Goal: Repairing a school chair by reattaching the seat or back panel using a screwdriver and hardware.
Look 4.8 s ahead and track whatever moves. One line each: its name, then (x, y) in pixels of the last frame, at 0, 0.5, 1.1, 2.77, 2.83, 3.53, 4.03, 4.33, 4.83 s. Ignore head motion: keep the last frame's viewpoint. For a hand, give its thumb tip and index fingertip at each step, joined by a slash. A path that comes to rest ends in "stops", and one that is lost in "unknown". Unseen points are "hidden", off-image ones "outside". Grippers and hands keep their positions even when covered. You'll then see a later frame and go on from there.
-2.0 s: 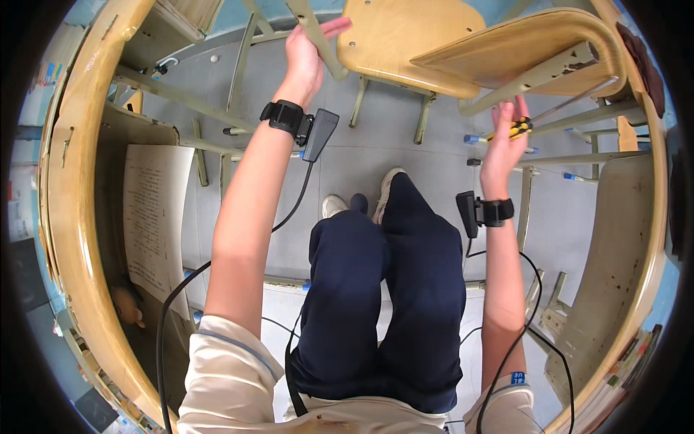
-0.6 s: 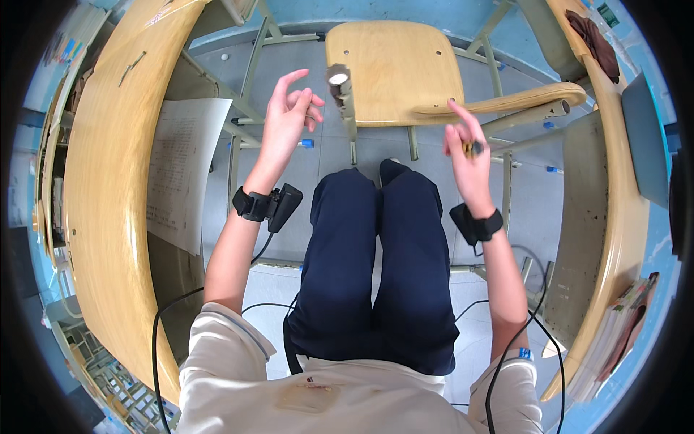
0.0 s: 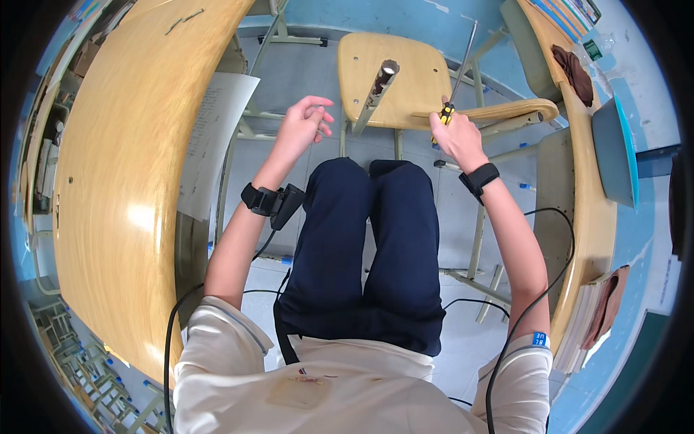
yellow and black screwdriver: (451, 100) (447, 98) (479, 95) (461, 104) (461, 107) (449, 107) (479, 77) (491, 77) (498, 78)
wooden chair backrest panel: (488, 113) (488, 113) (462, 114) (478, 113) (479, 116) (478, 112) (447, 89) (444, 89) (441, 86)
small metal screw: hidden hidden hidden hidden hidden hidden (373, 116) (384, 92) (379, 88)
left hand: (323, 104)/(332, 102) (322, 104)/(328, 100) (358, 77)/(366, 84) (351, 133)/(356, 131) (370, 136)/(375, 136) (391, 142)/(391, 145) (379, 114)/(383, 106) (379, 98)/(380, 93) (377, 101)/(377, 92)
right hand: (433, 115)/(442, 113) (429, 114)/(440, 117) (445, 97)/(436, 101) (439, 114)/(441, 107) (439, 115)/(440, 108) (460, 113)/(467, 103) (466, 84)/(483, 80) (475, 82)/(492, 78) (479, 81)/(497, 79)

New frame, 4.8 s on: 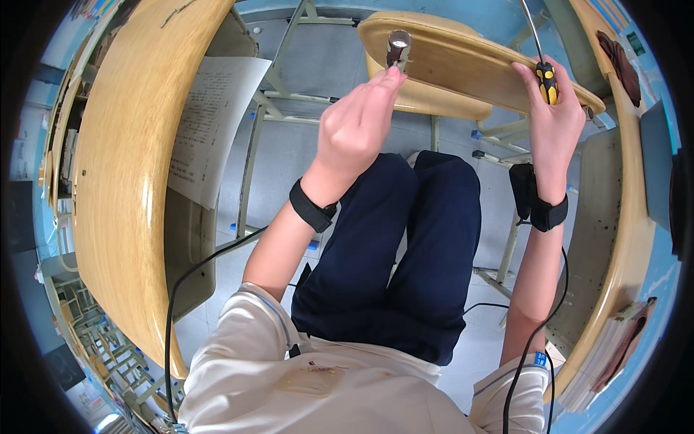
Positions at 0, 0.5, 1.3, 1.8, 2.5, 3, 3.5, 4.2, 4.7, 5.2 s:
yellow and black screwdriver: (542, 61) (551, 63) (554, 66) (554, 68) (560, 68) (570, 73) (564, 70) (561, 65) (553, 61) (554, 61)
wooden chair backrest panel: (477, 67) (472, 62) (470, 64) (470, 66) (468, 62) (469, 57) (469, 60) (469, 57) stops
left hand: (395, 81)/(393, 71) (397, 84)/(407, 66) (396, 84)/(393, 81) (396, 83)/(395, 82) (386, 63)/(329, 4) (398, 72)/(375, 12) (390, 74)/(367, 9) (385, 67)/(360, 6) (379, 60)/(322, 0) (379, 61)/outside
right hand: (519, 62)/(541, 62) (526, 64)/(544, 61) (527, 68)/(542, 63) (526, 69)/(542, 62) (528, 67)/(542, 62) (536, 67)/(547, 60) (533, 63)/(541, 60) (525, 62)/(548, 57) (520, 57)/(545, 53) (521, 57)/(551, 52)

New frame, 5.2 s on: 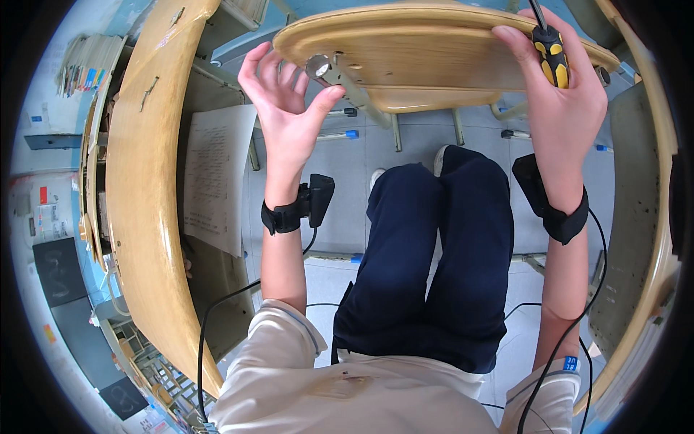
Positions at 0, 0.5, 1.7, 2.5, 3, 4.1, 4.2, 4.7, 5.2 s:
yellow and black screwdriver: (542, 25) (494, 126) (485, 34) (499, 31) (497, 38) (511, 48) (509, 47) (506, 55) (486, 55)
wooden chair backrest panel: (436, 49) (440, 55) (440, 56) (427, 52) (426, 55) (425, 55) (424, 55) (422, 60) (424, 68)
left hand: (345, 88)/(266, 40) (351, 94)/(272, 44) (353, 92)/(328, 73) (348, 93)/(335, 73) (350, 88)/(336, 73) (359, 97)/(333, 68) (357, 97)/(320, 63) (349, 106)/(315, 40) (350, 103)/(296, 38)
right hand: (500, 33)/(535, 13) (435, 103)/(423, 88) (438, 37)/(477, 27) (443, 28)/(463, 13) (443, 30)/(462, 15) (454, 42)/(468, 30) (451, 41)/(465, 29) (444, 41)/(459, 28) (436, 54)/(460, 35)

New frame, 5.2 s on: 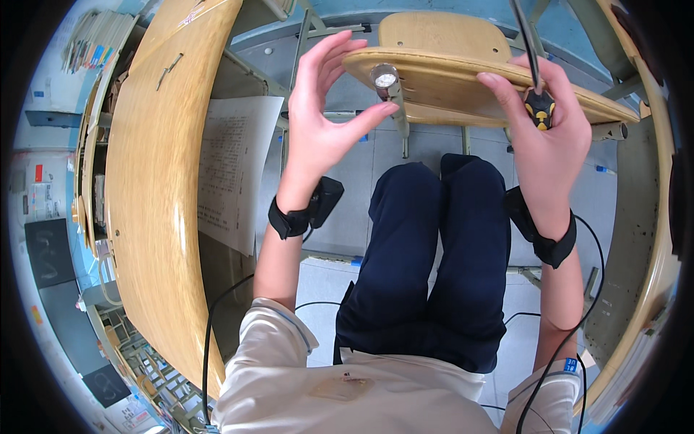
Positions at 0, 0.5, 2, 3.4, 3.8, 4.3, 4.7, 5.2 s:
yellow and black screwdriver: (537, 87) (573, 80) (588, 71) (578, 60) (588, 65) (590, 71) (588, 74) (591, 77)
wooden chair backrest panel: (479, 88) (474, 65) (475, 60) (487, 62) (482, 68) stops
small metal screw: hidden (387, 100) (388, 102) (410, 132) (394, 124) (396, 117) (393, 119) hidden
left hand: (397, 109)/(350, 32) (391, 103)/(377, 107) (387, 106)/(380, 107) (407, 140)/(398, 166) (396, 134)/(393, 143) (397, 122)/(394, 125) (397, 124)/(397, 130) (397, 113)/(373, 122)
right hand: (492, 76)/(515, 63) (516, 51)/(530, 40) (524, 38)/(537, 30) (522, 36)/(536, 30) (523, 38)/(544, 48) (526, 42)/(544, 54) (522, 46)/(544, 57) (519, 44)/(546, 55)

